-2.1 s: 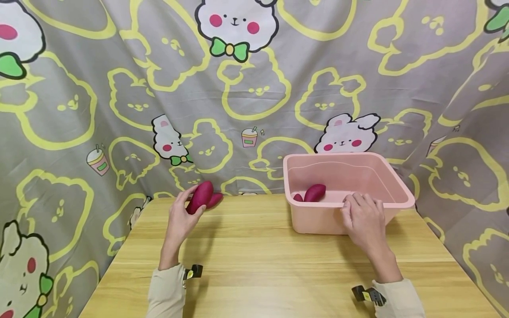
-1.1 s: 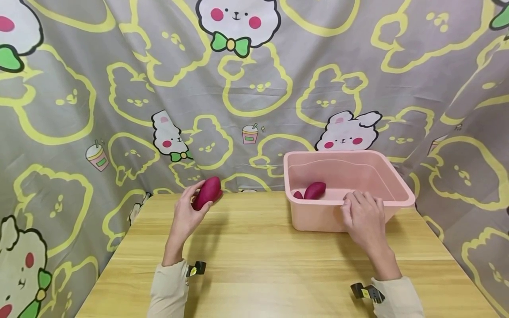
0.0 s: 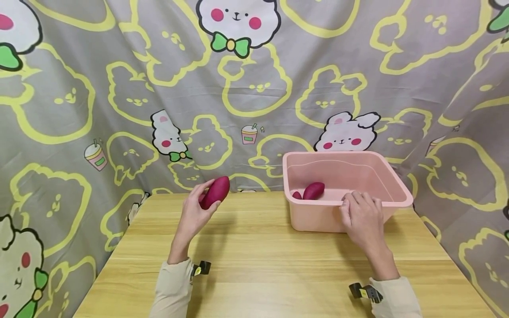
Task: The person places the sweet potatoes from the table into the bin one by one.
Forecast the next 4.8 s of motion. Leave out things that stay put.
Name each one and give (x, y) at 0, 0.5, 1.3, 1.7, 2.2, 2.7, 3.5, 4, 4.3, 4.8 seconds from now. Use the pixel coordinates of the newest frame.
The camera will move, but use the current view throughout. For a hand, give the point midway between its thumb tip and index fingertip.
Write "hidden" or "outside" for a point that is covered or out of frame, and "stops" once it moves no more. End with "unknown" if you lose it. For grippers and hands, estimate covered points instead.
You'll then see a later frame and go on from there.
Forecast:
plump purple sweet potato: (216, 193) (221, 191) (230, 189) (236, 188) (243, 187) (250, 185) (259, 182) (268, 181) (275, 180) (290, 179)
left hand: (217, 193) (222, 191) (232, 188) (238, 187) (245, 185) (252, 184) (261, 182) (271, 181) (278, 181) (292, 180)

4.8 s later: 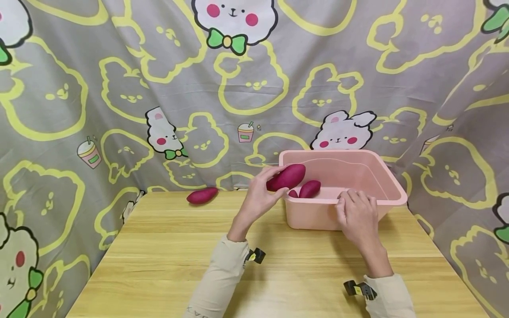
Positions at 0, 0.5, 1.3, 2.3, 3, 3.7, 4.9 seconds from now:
plump purple sweet potato: (286, 178) (298, 180) (306, 187) hidden hidden hidden hidden
left hand: (288, 179) (300, 182) (306, 187) (296, 189) (268, 187) (236, 181) (208, 182)

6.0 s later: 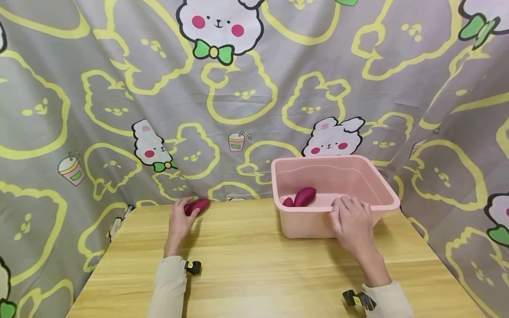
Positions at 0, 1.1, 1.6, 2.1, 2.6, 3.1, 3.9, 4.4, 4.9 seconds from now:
slender purple sweet potato: (196, 208) (196, 208) (194, 207) (192, 208) (191, 207) (191, 207) (189, 203) stops

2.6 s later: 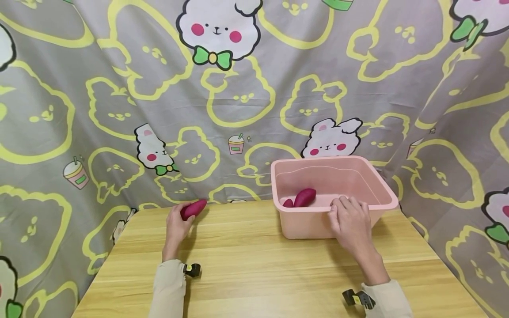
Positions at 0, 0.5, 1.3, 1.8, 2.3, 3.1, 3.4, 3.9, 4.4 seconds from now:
slender purple sweet potato: (192, 209) (192, 209) (191, 205) (189, 204) (190, 202) (191, 199) (191, 198) (192, 196) (195, 195)
left hand: (190, 211) (190, 210) (189, 207) (188, 205) (188, 203) (189, 201) (189, 200) (191, 198) (194, 197)

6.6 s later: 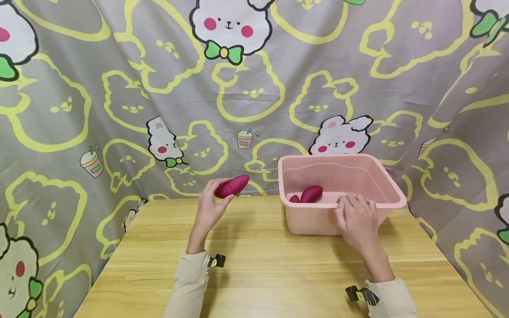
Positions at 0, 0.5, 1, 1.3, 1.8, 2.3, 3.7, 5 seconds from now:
slender purple sweet potato: (231, 186) (237, 185) (244, 184) (249, 184) (254, 183) (262, 184) (288, 184) (304, 191)
left hand: (232, 188) (237, 187) (244, 186) (249, 186) (255, 185) (263, 185) (287, 186) (303, 191)

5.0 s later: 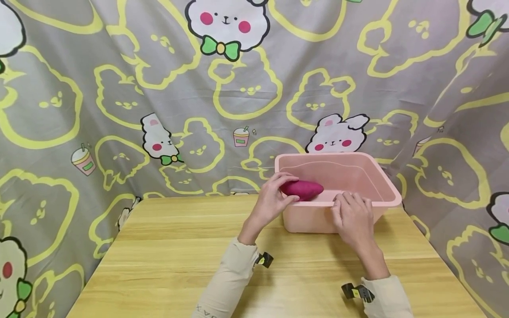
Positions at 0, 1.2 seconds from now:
left hand: (300, 189) (286, 190)

